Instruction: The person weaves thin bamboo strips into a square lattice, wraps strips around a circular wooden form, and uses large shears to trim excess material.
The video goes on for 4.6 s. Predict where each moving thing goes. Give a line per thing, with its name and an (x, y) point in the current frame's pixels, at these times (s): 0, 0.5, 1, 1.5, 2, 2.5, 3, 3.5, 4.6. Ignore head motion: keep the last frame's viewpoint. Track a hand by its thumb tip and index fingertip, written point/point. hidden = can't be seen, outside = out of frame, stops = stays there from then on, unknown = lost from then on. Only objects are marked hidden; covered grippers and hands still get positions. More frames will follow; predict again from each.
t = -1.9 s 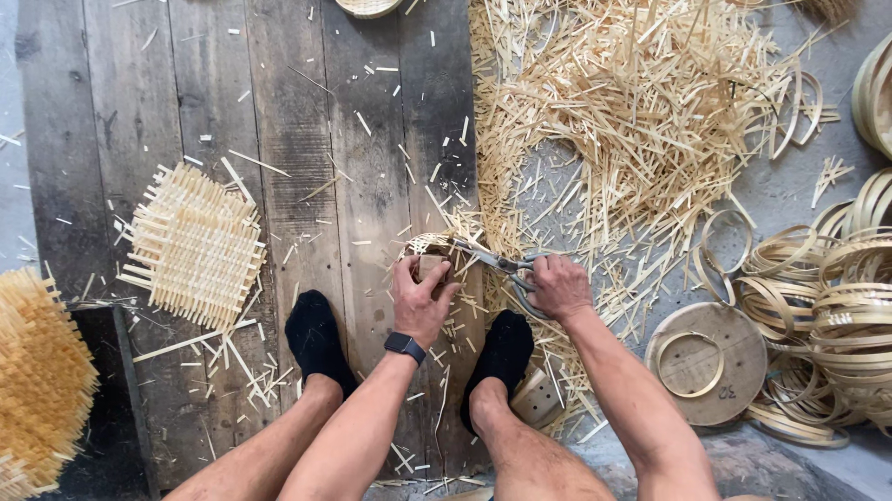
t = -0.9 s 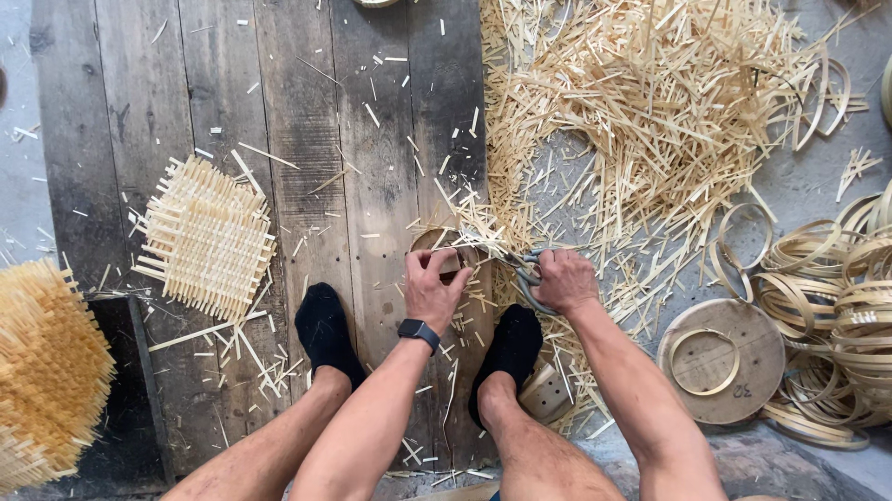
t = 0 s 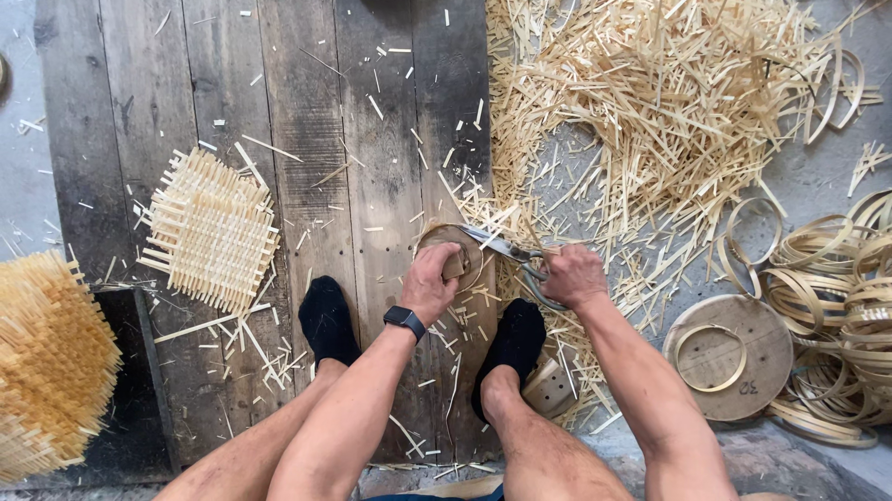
large metal shears: (513, 252) (520, 258) (528, 252) (520, 259) (511, 263) (523, 263) (533, 257) (579, 246) (579, 246)
small round wooden form with block handle: (452, 259) (452, 262) (451, 265) (455, 267) (455, 276) (457, 276) (459, 276) (466, 287) (455, 284)
small round woven bamboo tray: (452, 250) (452, 254) (452, 258) (455, 262) (455, 271) (457, 272) (459, 273) (466, 283) (455, 288)
left hand: (453, 276)/(455, 246) (457, 283)/(461, 255) (448, 281)/(455, 251) (455, 293)/(466, 265) (454, 291)/(471, 281) (451, 295)/(468, 293) (450, 293)/(471, 289) (443, 265)/(440, 254) (422, 268)/(424, 264)
right hand: (539, 263)/(556, 262) (544, 268)/(564, 261) (546, 265)/(570, 270) (547, 268)/(560, 266) (532, 278)/(554, 271) (533, 280)/(566, 274) (547, 273)/(570, 280) (506, 274)/(507, 266) (488, 292)/(492, 288)

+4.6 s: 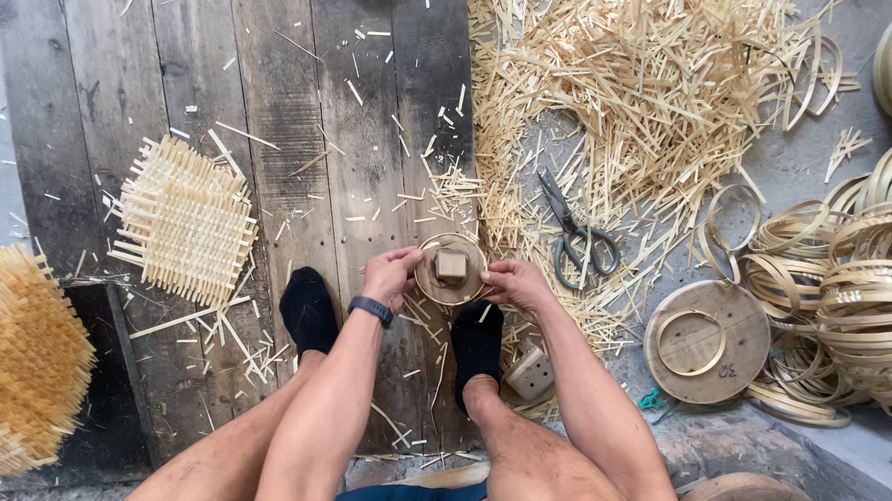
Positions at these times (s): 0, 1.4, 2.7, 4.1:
small round wooden form with block handle: (450, 267) (470, 257) (433, 259) (417, 231)
small round woven bamboo tray: (450, 271) (430, 270) hidden hidden
square woven bamboo mat: (188, 228) (188, 228) (188, 228) (32, 170)
left hand: (416, 252)/(419, 248) (392, 241)/(409, 252) (412, 234)/(418, 235) (80, 238)/(42, 202)
right hand: (483, 275)/(487, 270) (487, 250)/(475, 268) (463, 247)/(442, 255) (461, 248)/(451, 250)

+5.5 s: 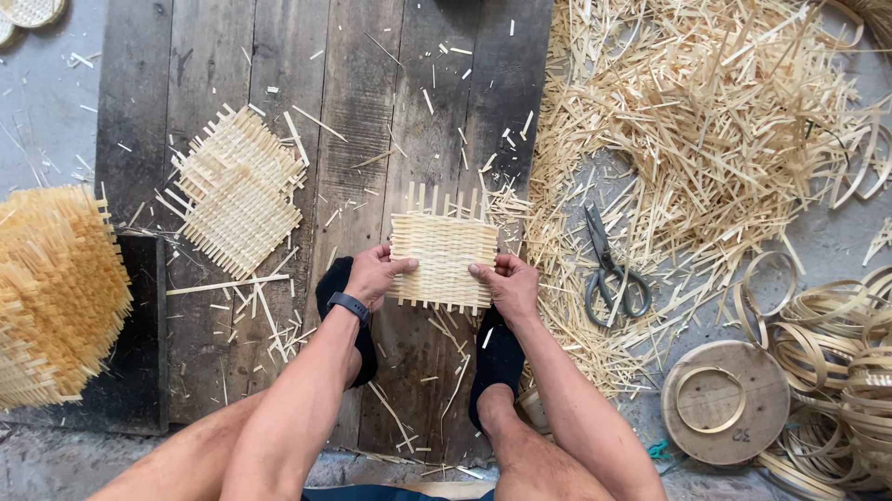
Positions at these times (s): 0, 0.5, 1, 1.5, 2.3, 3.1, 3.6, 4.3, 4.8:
thin bamboo ring: (709, 399) (709, 399) (728, 414) outside outside outside outside (368, 387) (398, 366)
left hand: (415, 263)/(409, 245) (406, 270)/(399, 252) (408, 229)/(449, 242) (434, 257)/(498, 276) (470, 293)/(484, 329) (430, 253)/(447, 277) (446, 246)/(432, 279) (406, 233)/(411, 257) (432, 245)/(435, 268)
right hand: (473, 267)/(483, 260) (473, 275)/(487, 264) (665, 403)/(675, 413) (576, 372)/(584, 370) (497, 354)/(493, 337) (555, 311)/(527, 308) (506, 262)/(538, 310) (491, 268)/(473, 277) (481, 250)/(504, 280)

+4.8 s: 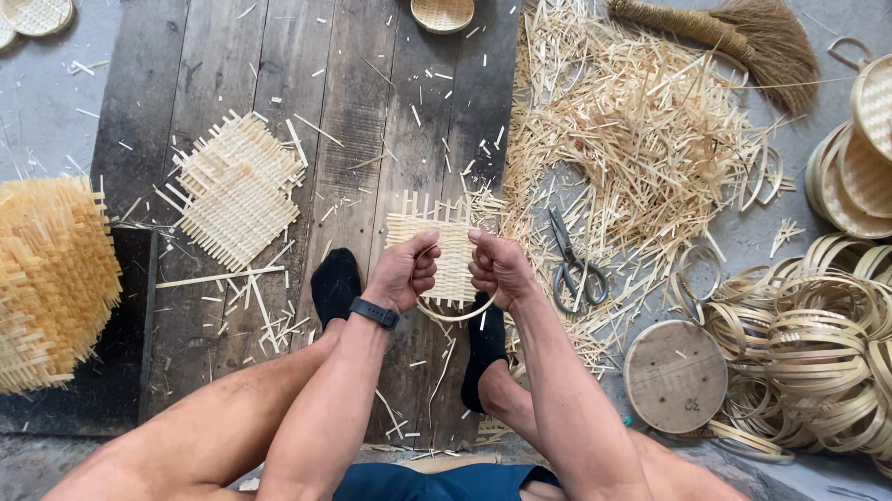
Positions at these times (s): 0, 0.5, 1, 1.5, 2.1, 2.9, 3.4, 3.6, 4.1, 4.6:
thin bamboo ring: (454, 283) (444, 264) (435, 260) (437, 264) (440, 260) (440, 262) (446, 260) (450, 267) (452, 266) (442, 270)
left hand: (432, 229)/(433, 250) (405, 214)/(406, 235) (403, 213)/(409, 230) (406, 256)/(402, 246) (412, 253)/(407, 244) (410, 245)/(407, 242) (449, 234)/(449, 228) (453, 236)/(447, 233) (451, 233)/(450, 232) (442, 232)/(437, 224)
right hand: (475, 232)/(496, 257) (494, 236)/(475, 255) (480, 254)/(471, 256) (470, 262)/(474, 258) (471, 259)/(475, 256) (470, 259)/(473, 257) (439, 285)/(436, 304) (436, 301)/(431, 315) (466, 252)/(474, 250) (461, 235)/(465, 241)

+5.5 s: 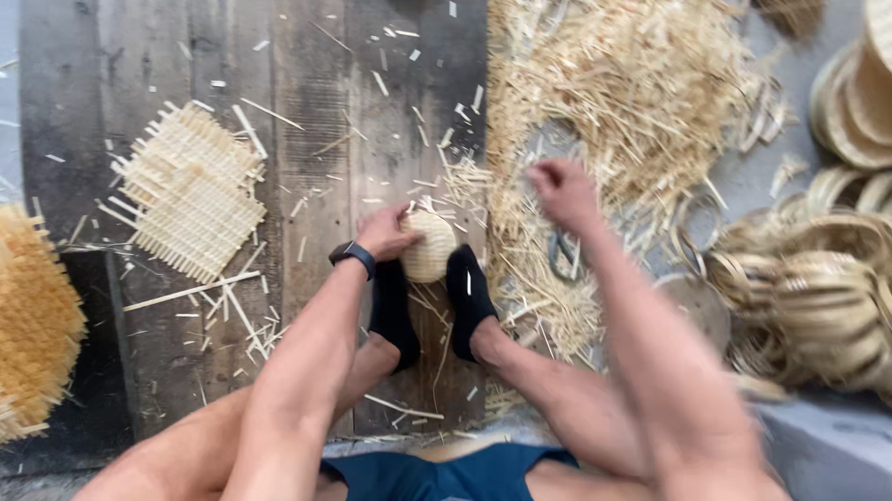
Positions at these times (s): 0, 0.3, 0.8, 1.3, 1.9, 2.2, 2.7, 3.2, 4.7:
large metal shears: (562, 250) (562, 250) (571, 252) (670, 374) (641, 311) (692, 226) (555, 351) (632, 224) (610, 309)
small round wooden form with block handle: hidden (449, 220) (459, 258) stops
square woven bamboo mat: (426, 245) (464, 224) (480, 249) stops
thin bamboo ring: (426, 246) (450, 220) (456, 256) stops
wider wooden form with drilled handle: hidden hidden (543, 372) (543, 372) (559, 315) (660, 130) (608, 184) (570, 247) (537, 281)
left hand: (418, 229)/(407, 201) (435, 238)/(438, 230) (425, 304)/(426, 292) (434, 293)/(426, 289) (571, 344)/(537, 300) (651, 127)/(622, 138) (591, 171)/(578, 190) (567, 273)/(563, 210) (549, 307)/(574, 274)
right hand: (531, 175)/(534, 172) (630, 243)/(629, 240) (573, 290)/(587, 270) (682, 392)/(680, 383) (638, 323)/(642, 316) (689, 230)/(691, 235) (566, 349)/(563, 347) (627, 229)/(629, 224) (595, 314)/(586, 325)

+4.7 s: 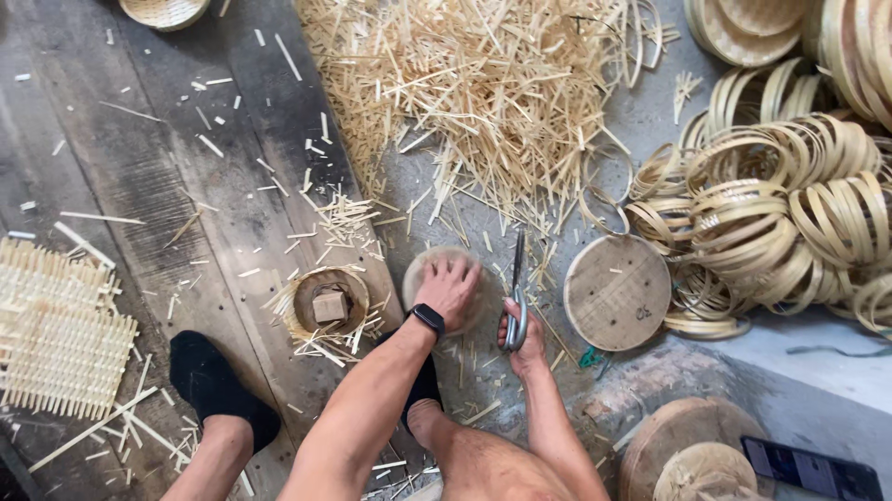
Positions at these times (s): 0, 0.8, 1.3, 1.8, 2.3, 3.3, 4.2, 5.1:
large metal shears: (517, 295) (494, 279) (402, 279) (410, 264) (400, 262) (419, 267) stops
small round wooden form with block handle: (329, 305) (329, 305) (335, 292) (341, 286) (346, 284) (349, 289) (348, 292) (346, 296)
square woven bamboo mat: (323, 309) (323, 309) (315, 287) (319, 278) (326, 269) (333, 274) (332, 279) (329, 285)
thin bamboo ring: (328, 303) (328, 303) (333, 290) (337, 285) (344, 281) (348, 288) (346, 289) (343, 294)
wider wooden form with drilled handle: (446, 288) (428, 305) (418, 311) stops
left hand: (464, 310)/(477, 269) (468, 340)/(434, 292) (357, 303)/(318, 292) (363, 295)/(328, 275) (351, 306)/(346, 272) (353, 308)/(360, 277) (362, 307)/(340, 279) (362, 311)/(357, 286)
right hand: (511, 302)/(508, 314) (472, 303)/(490, 301) (412, 296)/(430, 266) (424, 274)/(445, 258) (421, 270)/(435, 254) (432, 280)/(453, 257) (437, 273)/(454, 255) (443, 267)/(461, 260)

